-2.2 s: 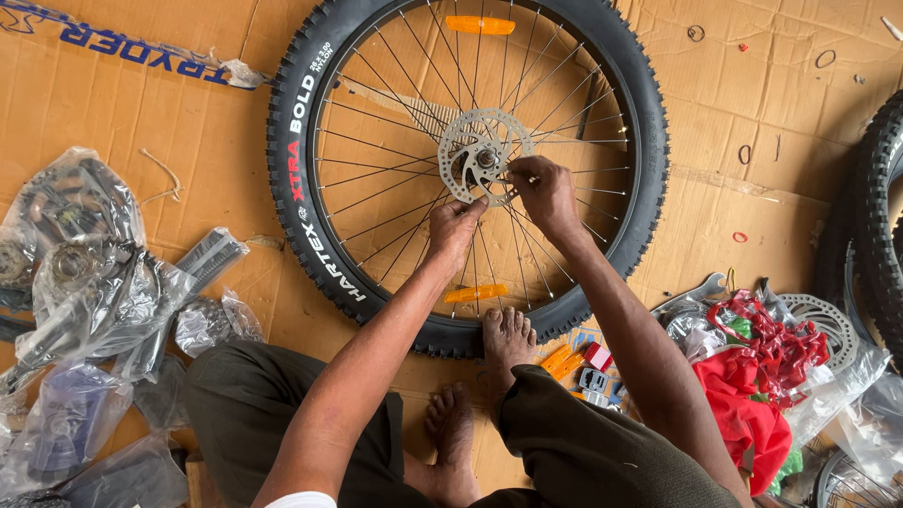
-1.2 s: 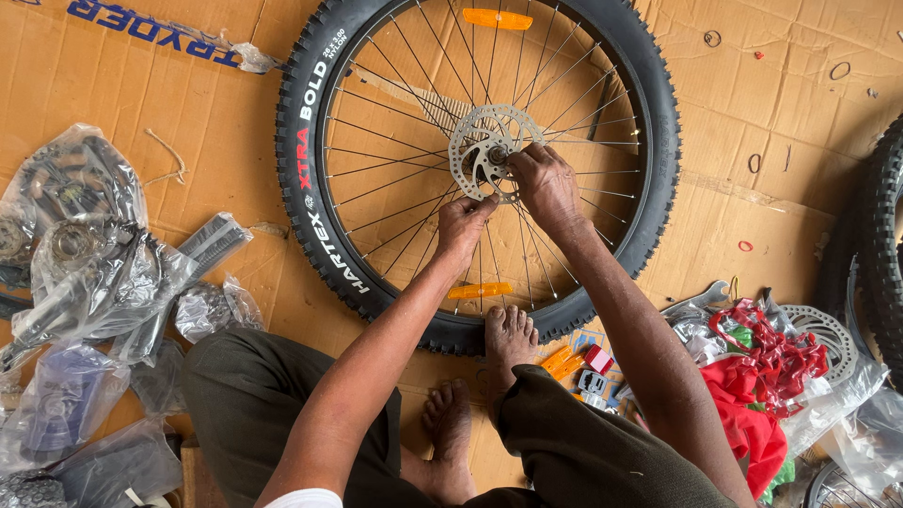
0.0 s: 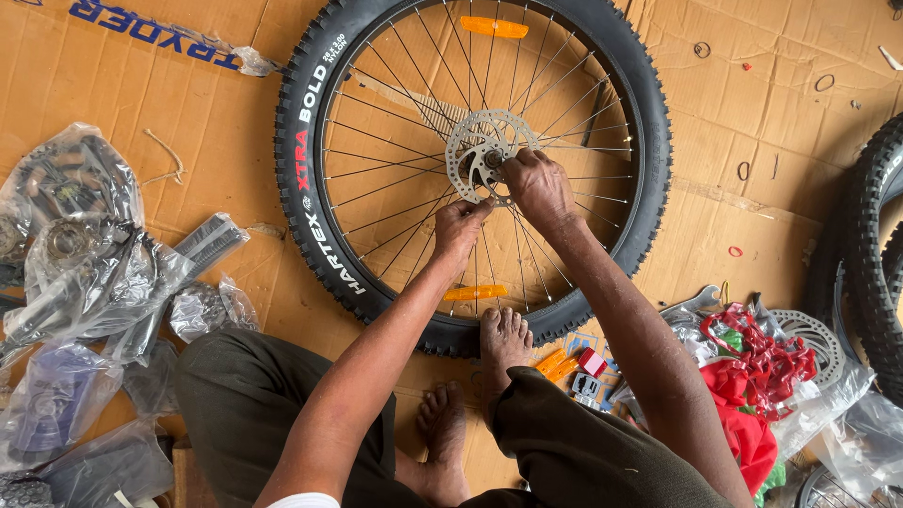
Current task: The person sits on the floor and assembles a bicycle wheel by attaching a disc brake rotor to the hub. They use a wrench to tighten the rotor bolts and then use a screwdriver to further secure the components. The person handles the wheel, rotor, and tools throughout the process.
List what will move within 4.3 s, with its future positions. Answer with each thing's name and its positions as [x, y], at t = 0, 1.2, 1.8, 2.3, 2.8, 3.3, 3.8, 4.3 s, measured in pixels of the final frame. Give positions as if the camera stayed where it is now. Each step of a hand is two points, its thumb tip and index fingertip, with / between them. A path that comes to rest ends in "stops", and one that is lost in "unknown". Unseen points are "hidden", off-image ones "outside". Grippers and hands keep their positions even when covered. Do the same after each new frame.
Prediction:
left hand: [491, 203]/[488, 218] [487, 200]/[486, 216] [452, 199]/[476, 215] [458, 193]/[459, 202] stops
right hand: [506, 173]/[511, 172] [505, 168]/[511, 167] [463, 228]/[467, 226] [526, 158]/[519, 152] [514, 161]/[514, 153] [509, 156]/[511, 152] stops

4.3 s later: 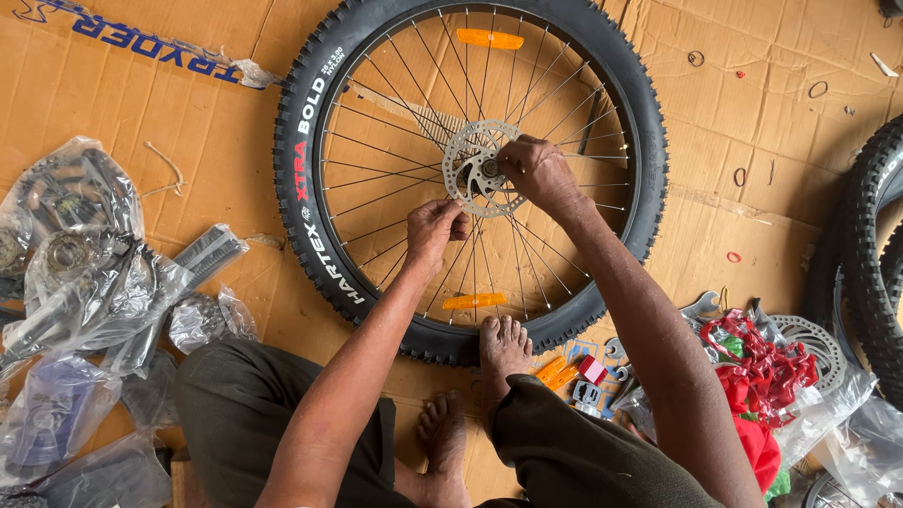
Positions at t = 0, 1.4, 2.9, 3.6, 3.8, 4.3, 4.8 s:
right hand: [501, 165]/[502, 161] [504, 163]/[513, 163] [505, 160]/[505, 152] [490, 164]/[486, 162] [494, 155]/[489, 153] [507, 156]/[502, 141] [504, 160]/[500, 143]

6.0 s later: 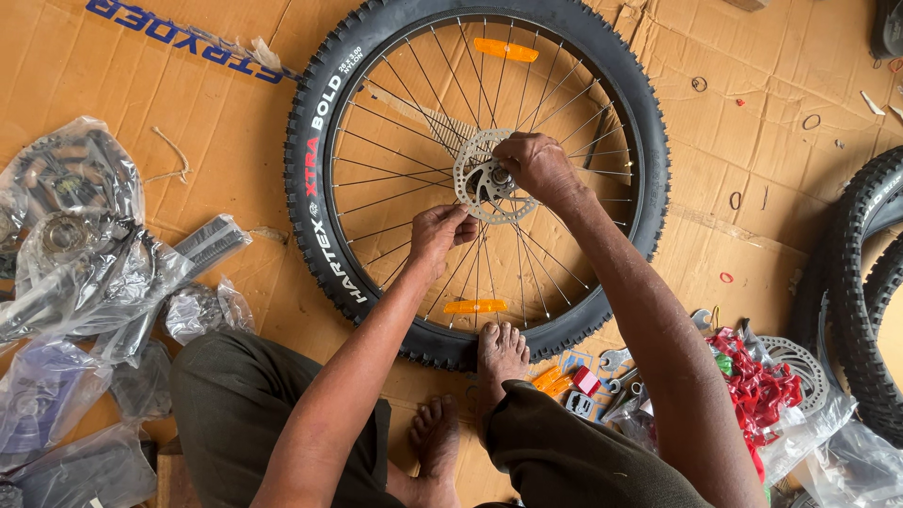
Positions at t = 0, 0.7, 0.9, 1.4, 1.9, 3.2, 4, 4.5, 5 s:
left hand: [464, 208]/[469, 211] [462, 209]/[467, 211] [461, 207]/[467, 210] [461, 208]/[466, 210] [452, 206]/[462, 215] [460, 202]/[466, 202] [465, 200]/[469, 202] [463, 200]/[467, 201] [435, 194]/[455, 203]
right hand: [500, 162]/[496, 155] [497, 160]/[516, 163] [500, 161]/[500, 156] [498, 165]/[503, 161] [512, 164]/[505, 159] [498, 171]/[494, 170] [496, 165]/[505, 165] [499, 175]/[509, 174] [497, 167]/[511, 166]

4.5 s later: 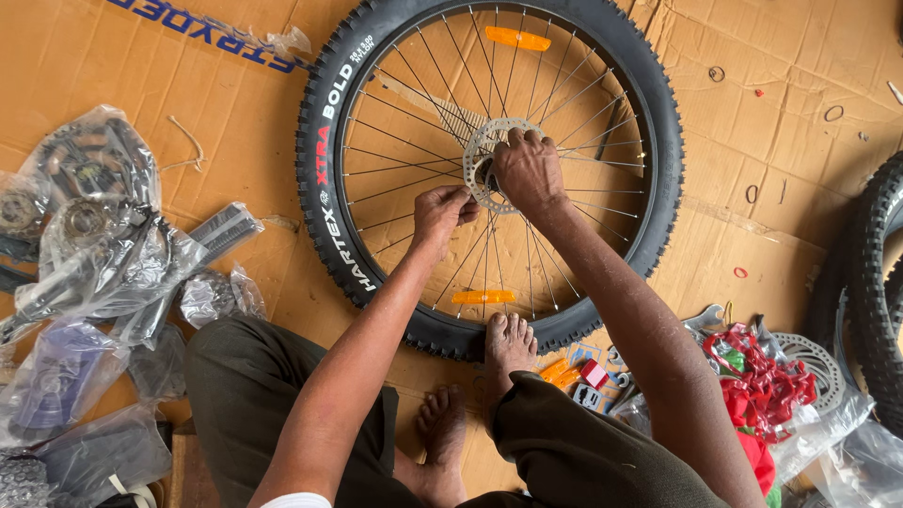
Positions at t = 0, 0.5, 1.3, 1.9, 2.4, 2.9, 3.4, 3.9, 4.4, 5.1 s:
left hand: [466, 189]/[471, 190] [438, 183]/[458, 193] [453, 187]/[458, 183] [467, 190]/[469, 193] [465, 190]/[468, 191] [463, 194]/[466, 196] [444, 181]/[458, 190] [443, 183]/[474, 194] [359, 203]/[324, 181] [369, 205]/[328, 181]
right hand: [502, 164]/[513, 163] [501, 155]/[515, 155] [507, 179]/[510, 174] [499, 178]/[495, 169] [493, 173]/[496, 167] [487, 176]/[495, 169] [493, 167]/[500, 159] [466, 229]/[462, 215] [507, 186]/[510, 178] [502, 176]/[510, 178]

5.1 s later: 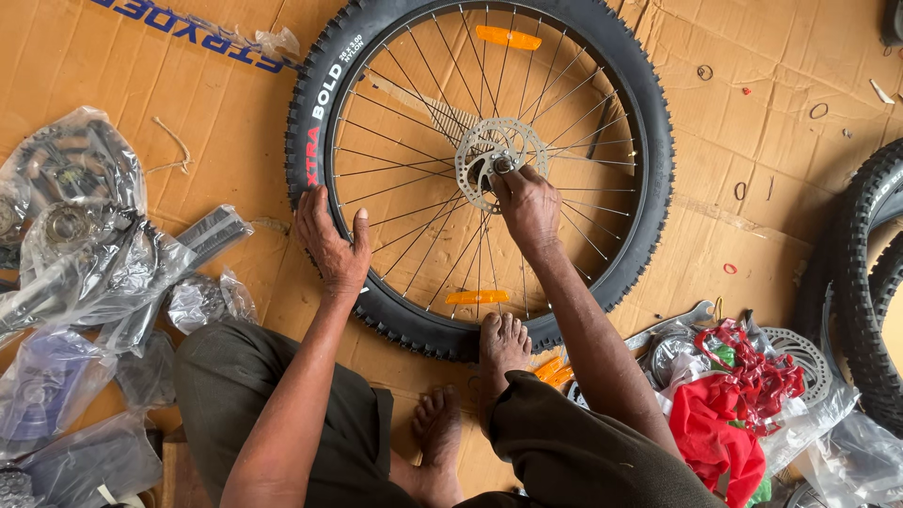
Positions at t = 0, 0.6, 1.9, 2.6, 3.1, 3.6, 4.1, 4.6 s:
blue T-handle hex wrench: hidden hidden [658, 492] [623, 472] [619, 478] [614, 484] [653, 470] [586, 138]
left hand: [363, 211]/[322, 189] [361, 204]/[324, 186] [403, 187]/[380, 165] [451, 238]/[435, 218] [415, 224]/[401, 228] unknown
right hand: [495, 177]/[504, 179] [504, 166]/[504, 159] [595, 489]/[606, 477] [615, 485]/[620, 494] outside [607, 484]/[603, 492] [648, 471]/[647, 476] [563, 152]/[578, 153]

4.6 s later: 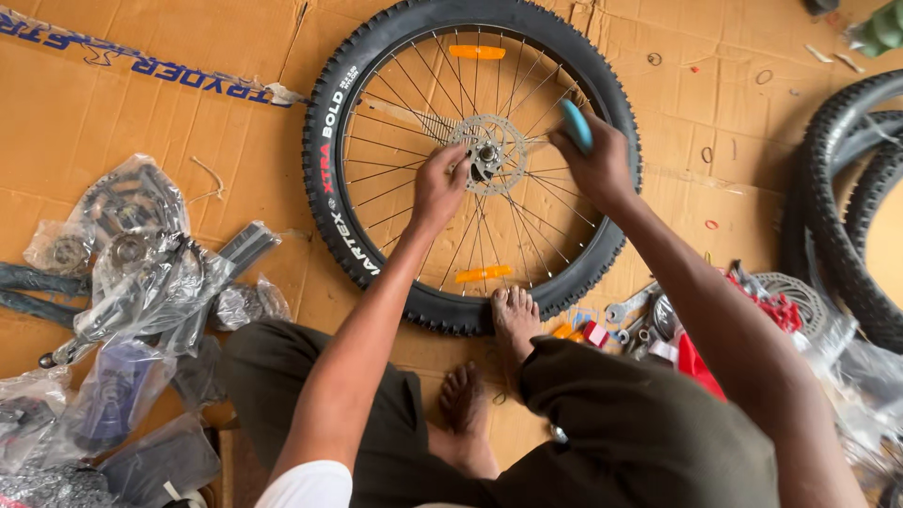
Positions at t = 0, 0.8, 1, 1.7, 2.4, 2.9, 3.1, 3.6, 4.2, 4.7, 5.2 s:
blue T-handle hex wrench: [573, 127] [512, 90] [509, 93] [505, 98] [506, 110] [507, 120] [506, 115] [502, 100] [510, 90] [516, 107] [508, 98]
left hand: [466, 165]/[463, 149] [492, 123]/[490, 120] [492, 122]/[489, 119] [492, 120]/[492, 117] [500, 128]/[495, 125] [500, 130]/[496, 128] [503, 130]/[498, 131] [497, 127]/[493, 131] [500, 121]/[497, 120] stops
right hand: [555, 141]/[568, 140] [503, 99]/[511, 96] [501, 101]/[510, 99] [499, 108]/[500, 104] [521, 110]/[492, 84] [507, 113]/[505, 74] [506, 107]/[503, 85] [508, 110]/[499, 65] [513, 101]/[509, 59] [517, 111]/[508, 77] [515, 113]/[507, 62]

